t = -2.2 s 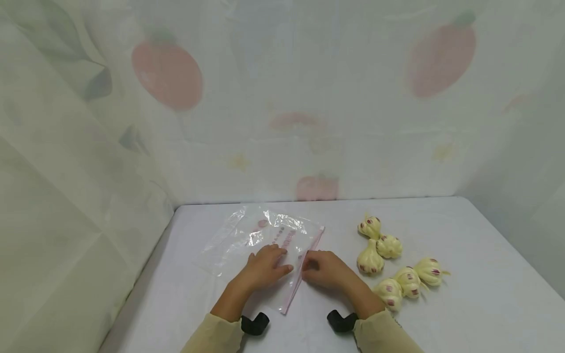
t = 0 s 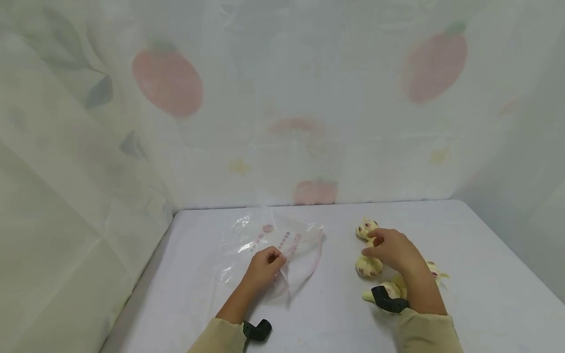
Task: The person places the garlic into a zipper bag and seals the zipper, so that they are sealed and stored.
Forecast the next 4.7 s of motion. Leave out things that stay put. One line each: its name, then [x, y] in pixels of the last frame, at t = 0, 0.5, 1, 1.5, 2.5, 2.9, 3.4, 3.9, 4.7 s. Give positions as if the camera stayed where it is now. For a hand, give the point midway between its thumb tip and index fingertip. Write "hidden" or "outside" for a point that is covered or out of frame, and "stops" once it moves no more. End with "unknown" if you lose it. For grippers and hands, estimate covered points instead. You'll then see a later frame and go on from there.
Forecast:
garlic bulb: [368, 265] [358, 262] [347, 258] [340, 255] [335, 255] [333, 256] [330, 253] [329, 253] [333, 240]
right hand: [359, 246] [348, 253] [339, 254] [329, 251] [323, 256] [324, 260] [322, 253] [323, 252] [324, 238]

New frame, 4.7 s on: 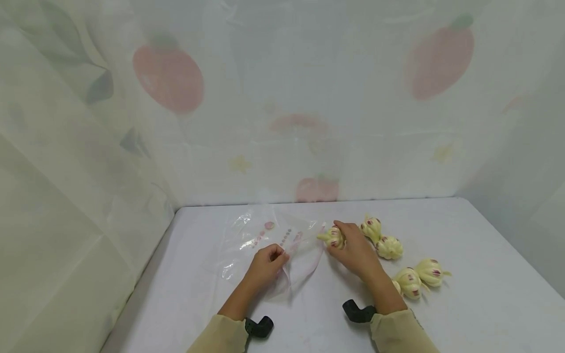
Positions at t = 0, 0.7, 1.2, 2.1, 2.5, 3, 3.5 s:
garlic bulb: [335, 238] [324, 247] [321, 247] [311, 239] [310, 232] stops
left hand: [280, 259] [283, 261] [285, 262] [296, 269] [296, 269] [293, 262] [289, 260]
right hand: [325, 236] [316, 245] [313, 247] [312, 251] [307, 251] stops

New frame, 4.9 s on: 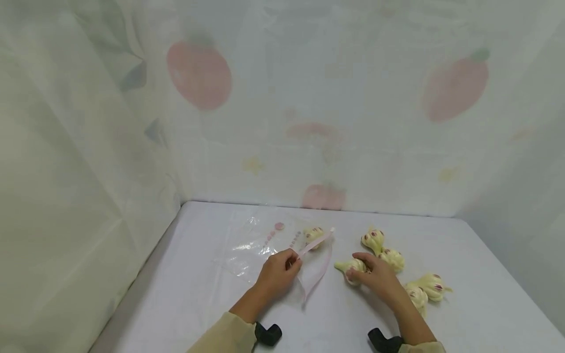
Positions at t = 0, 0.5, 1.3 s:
garlic bulb: [354, 271] [349, 263] [346, 258]
right hand: [345, 265] [339, 256] [337, 254]

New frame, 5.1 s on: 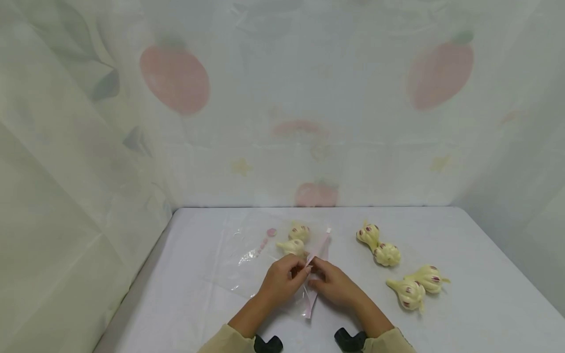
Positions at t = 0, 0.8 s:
right hand: [300, 276] [319, 254]

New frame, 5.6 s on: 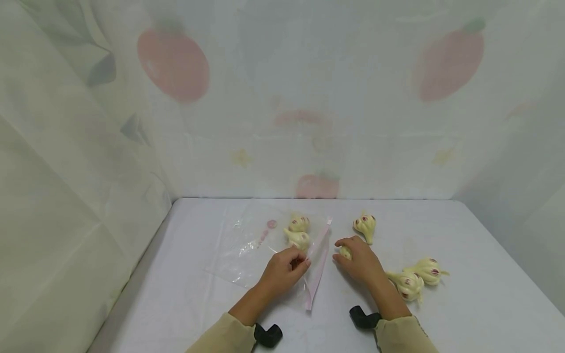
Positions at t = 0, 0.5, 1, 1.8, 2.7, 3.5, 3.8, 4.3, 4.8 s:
garlic bulb: [347, 254] [346, 255] [346, 255] [345, 250] [337, 256] [327, 252] [322, 255] stops
right hand: [330, 252] [328, 253] [327, 253] [330, 248] [319, 247] [315, 250] [313, 253] [313, 253] [315, 260]

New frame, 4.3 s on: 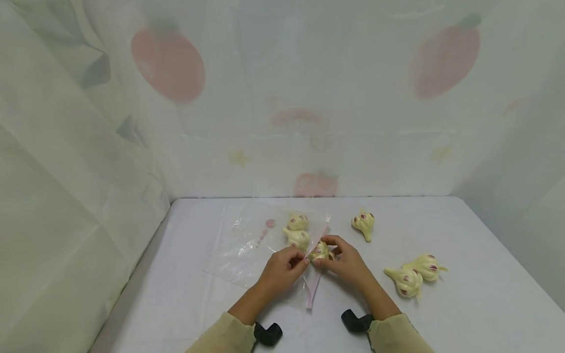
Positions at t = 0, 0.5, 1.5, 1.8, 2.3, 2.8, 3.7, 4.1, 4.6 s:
garlic bulb: [321, 254] [319, 255] [309, 255] [301, 245] stops
right hand: [312, 252] [314, 258] [308, 262] [305, 262] stops

